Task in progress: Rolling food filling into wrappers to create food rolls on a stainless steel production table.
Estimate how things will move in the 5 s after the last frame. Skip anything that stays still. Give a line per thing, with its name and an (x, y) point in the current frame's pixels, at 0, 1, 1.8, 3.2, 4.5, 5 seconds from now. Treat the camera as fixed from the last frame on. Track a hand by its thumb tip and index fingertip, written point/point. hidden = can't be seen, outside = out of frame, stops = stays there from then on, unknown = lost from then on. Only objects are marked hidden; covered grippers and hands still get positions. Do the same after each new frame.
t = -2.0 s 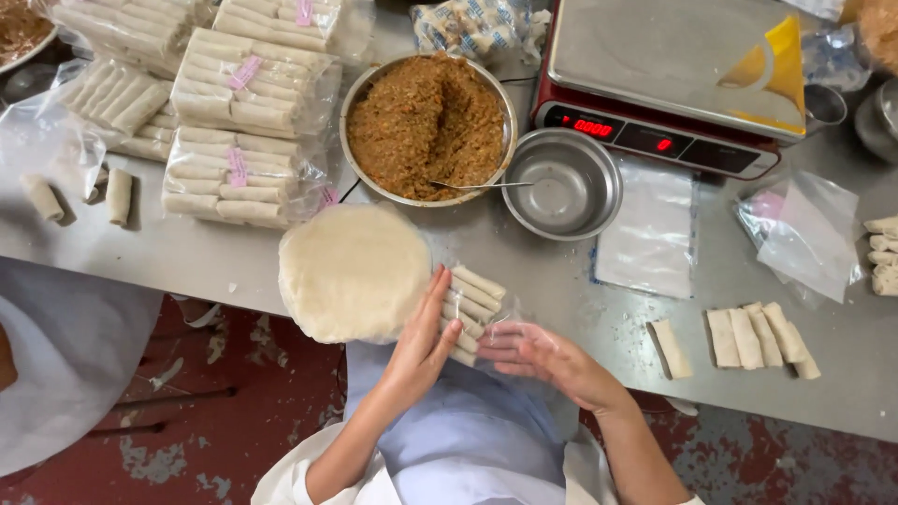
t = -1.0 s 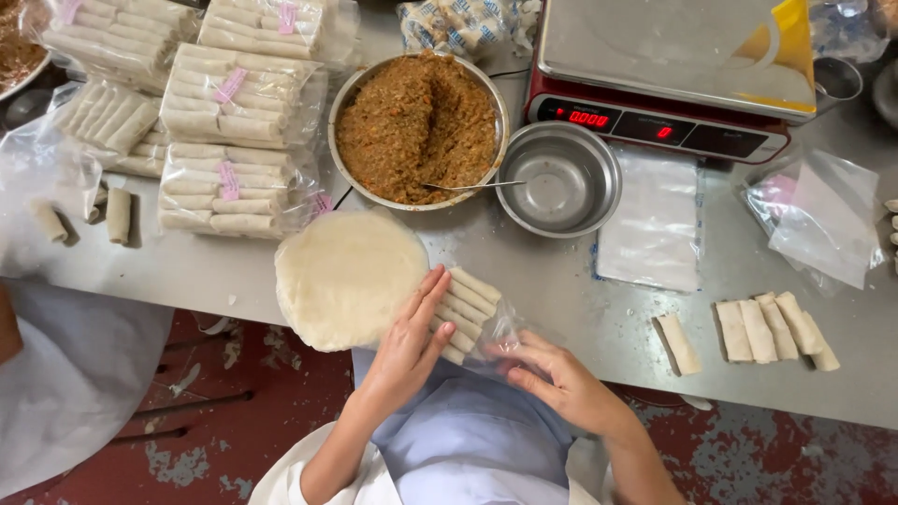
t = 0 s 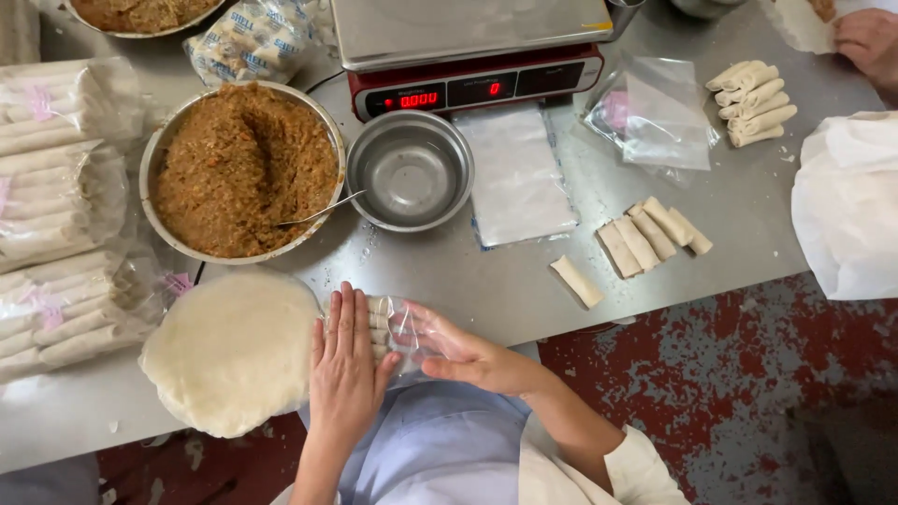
clear plastic bag of rolls: (384, 334) (466, 341) (402, 28) (419, 272) (439, 315) (448, 319)
left hand: (400, 350)/(360, 294) (344, 364)/(341, 306) (346, 394)/(350, 356) (342, 376)/(349, 343) (434, 324)/(401, 274) (440, 328)/(397, 276)
right hand: (423, 366)/(402, 306) (481, 333)/(438, 281) (456, 57)/(447, 40) (458, 246)/(421, 232) (469, 340)/(447, 282) (687, 238)/(699, 218)

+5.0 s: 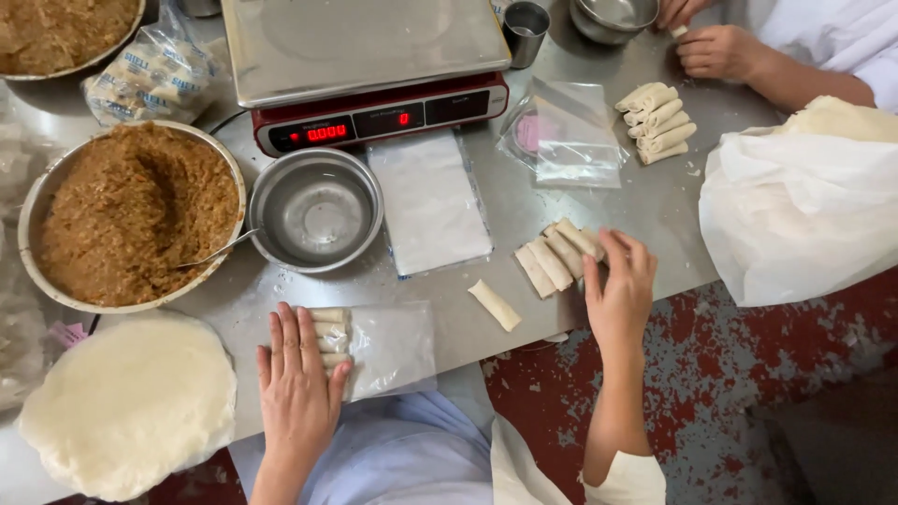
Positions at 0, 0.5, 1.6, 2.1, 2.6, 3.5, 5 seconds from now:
pale wrapped roll: hidden hidden (495, 340) (497, 336) (485, 331) (480, 332) (467, 356)
pale wrapped roll: hidden hidden hidden (558, 275) (528, 300) (577, 269) (489, 321)
left hand: (348, 360)/(301, 310) (472, 410)/(482, 377) (494, 337)/(508, 329) (489, 335)/(481, 301) (476, 330)/(475, 299) (471, 329)/(471, 301) (461, 355)/(457, 319)
right hand: (587, 255)/(597, 234) (532, 296)/(538, 288) (559, 286)/(565, 266) (573, 282)/(570, 268) (543, 307)/(544, 292) (578, 278)/(585, 261) (512, 323)/(506, 301)

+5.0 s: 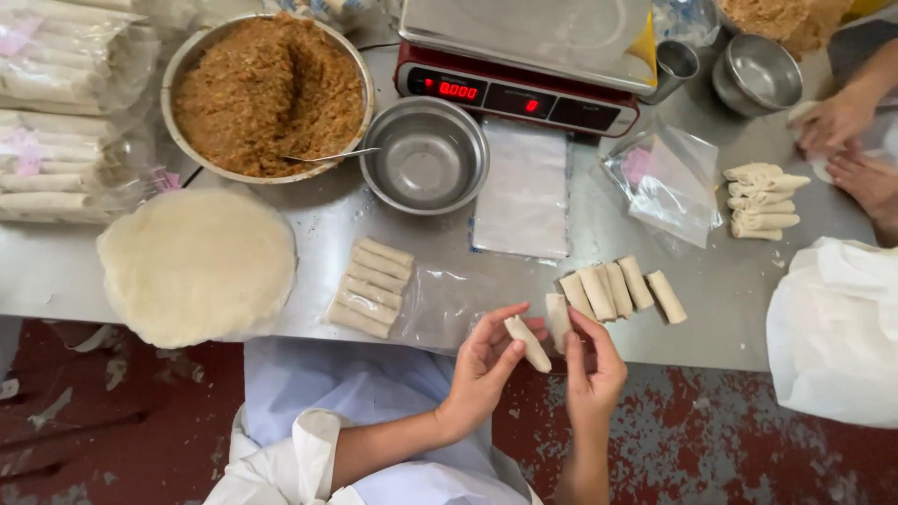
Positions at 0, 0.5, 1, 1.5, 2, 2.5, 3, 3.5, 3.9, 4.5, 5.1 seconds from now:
pale wrapped roll: (528, 344) (534, 344) (549, 324) (557, 342) (551, 340) (551, 345) (552, 342) (550, 343) (550, 342) (552, 351) (528, 357)
pale wrapped roll: (557, 321) (547, 325) (595, 328) (631, 318) (665, 308) (697, 299) (655, 277) stops
pale wrapped roll: (596, 293) (596, 293) (596, 293) (596, 293) (596, 293) (596, 293) (596, 293) (599, 288) (568, 334) (567, 337) (536, 348)
left hand: (524, 340)/(528, 307) (527, 340)/(533, 303) (541, 318)/(552, 293) (558, 346)/(557, 317) (547, 337)/(555, 318) (550, 340)/(558, 322) (549, 336)/(558, 320) (550, 338)/(557, 322) (551, 341)/(557, 304) (557, 349)/(564, 306) (539, 331)/(548, 328)
right hand: (572, 332)/(572, 310) (558, 341)/(554, 320) (605, 348)/(604, 333) (552, 363)/(574, 343) (609, 299)/(622, 283) (698, 313)/(715, 303) (615, 292)/(626, 283) (600, 301)/(614, 278) (571, 347)/(575, 328) (571, 359)/(572, 338) (526, 377)/(546, 346)

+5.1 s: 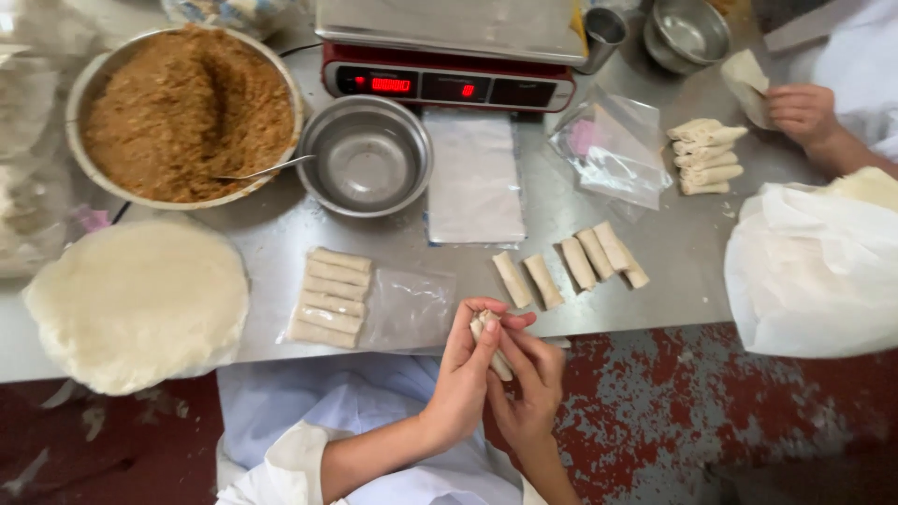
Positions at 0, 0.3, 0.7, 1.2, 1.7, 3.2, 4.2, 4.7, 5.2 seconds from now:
clear plastic bag of rolls: (368, 302) (368, 302) (352, 306) (352, 304) (340, 305) (342, 318) (372, 316) stops
pale wrapped roll: (490, 348) (401, 356) (227, 326) hidden hidden hidden (327, 296) (472, 330) (510, 321)
pale wrapped roll: (498, 337) (422, 360) hidden hidden hidden hidden (348, 294) (490, 329) (527, 317)
pair of pale wrapped rolls: hidden hidden hidden hidden hidden hidden (473, 322) (555, 274) (555, 274)
left hand: (494, 321)/(503, 317) (401, 339)/(412, 327) (253, 317)/(255, 313) (302, 273)/(307, 252) (298, 268)/(301, 251) (306, 272)/(314, 265) (343, 272)/(353, 227) (489, 298)/(497, 278) (524, 292)/(521, 270)
right hand: (492, 367)/(507, 333) (479, 336)/(465, 331) (399, 323)/(380, 293) (381, 311)/(367, 280) (371, 320)/(351, 307) (387, 321)/(358, 296) (472, 335)/(480, 303) (586, 277)/(582, 260) (591, 290)/(592, 264)

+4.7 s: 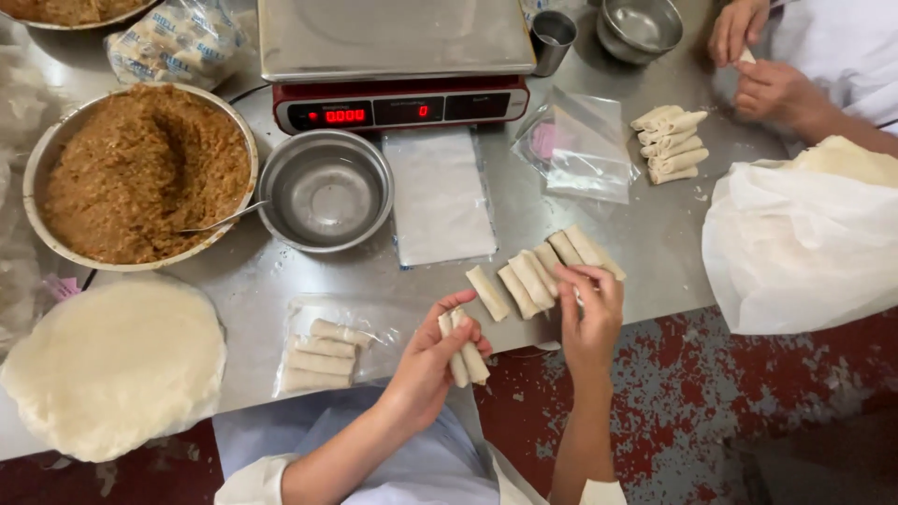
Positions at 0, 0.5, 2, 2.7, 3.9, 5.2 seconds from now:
pale wrapped roll: (453, 349) (491, 334) (471, 315) (489, 325) (503, 341) (454, 316)
pale wrapped roll: (470, 346) (506, 329) (493, 304) (505, 305) (523, 325) (460, 307)
left hand: (465, 316)/(473, 294) (501, 305)/(497, 281) (473, 292)/(466, 261) (495, 302)/(493, 268) (512, 319)/(521, 283) (296, 450)/(333, 387)
right hand: (560, 282)/(555, 264) (569, 292)/(567, 267) (511, 294)/(519, 279) (501, 311)/(508, 298) (519, 334)/(534, 311) (457, 324)/(455, 298)

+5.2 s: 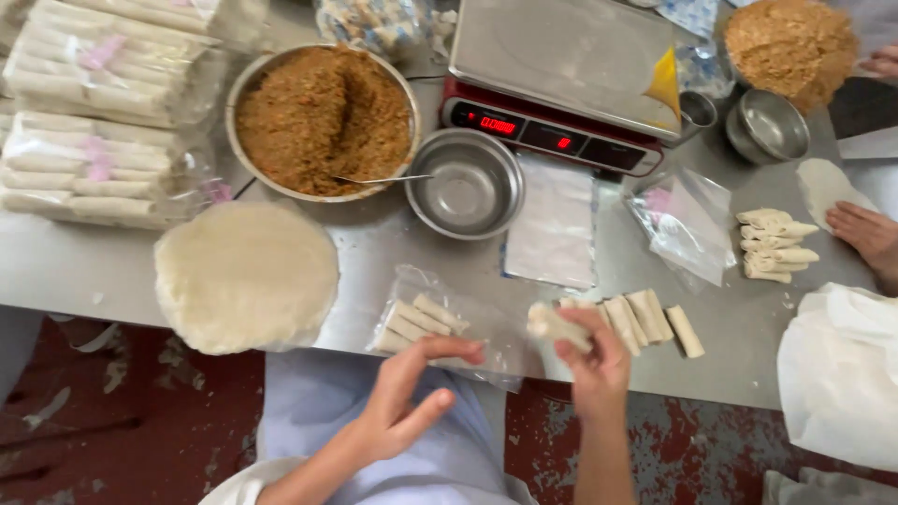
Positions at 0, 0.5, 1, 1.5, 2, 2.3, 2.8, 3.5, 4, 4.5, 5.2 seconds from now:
pale wrapped roll: (556, 330) (495, 197) (513, 220) (516, 355) (491, 329) (460, 315) (451, 305) hidden hidden hidden hidden
pale wrapped roll: (564, 323) (500, 189) (516, 213) (522, 342) (498, 316) (466, 302) (455, 293) hidden hidden hidden hidden
left hand: (445, 392)/(471, 350) (320, 340)/(332, 333) (333, 336)/(344, 331) (411, 298)/(423, 291) (386, 301)/(397, 287) (391, 303)/(396, 280) (394, 312)/(397, 273) (509, 302)/(509, 305) (530, 311)/(533, 312) (531, 315)/(535, 317) (525, 307)/(526, 309)
right hand: (557, 338)/(561, 313) (508, 194)/(494, 187) (526, 229)/(509, 222) (512, 365)/(513, 332) (496, 344)/(498, 304) (470, 332)/(472, 302) (485, 328)/(485, 299) (492, 336)/(485, 307) (482, 340)/(459, 308) (478, 332)/(456, 298) (461, 326)/(447, 299)

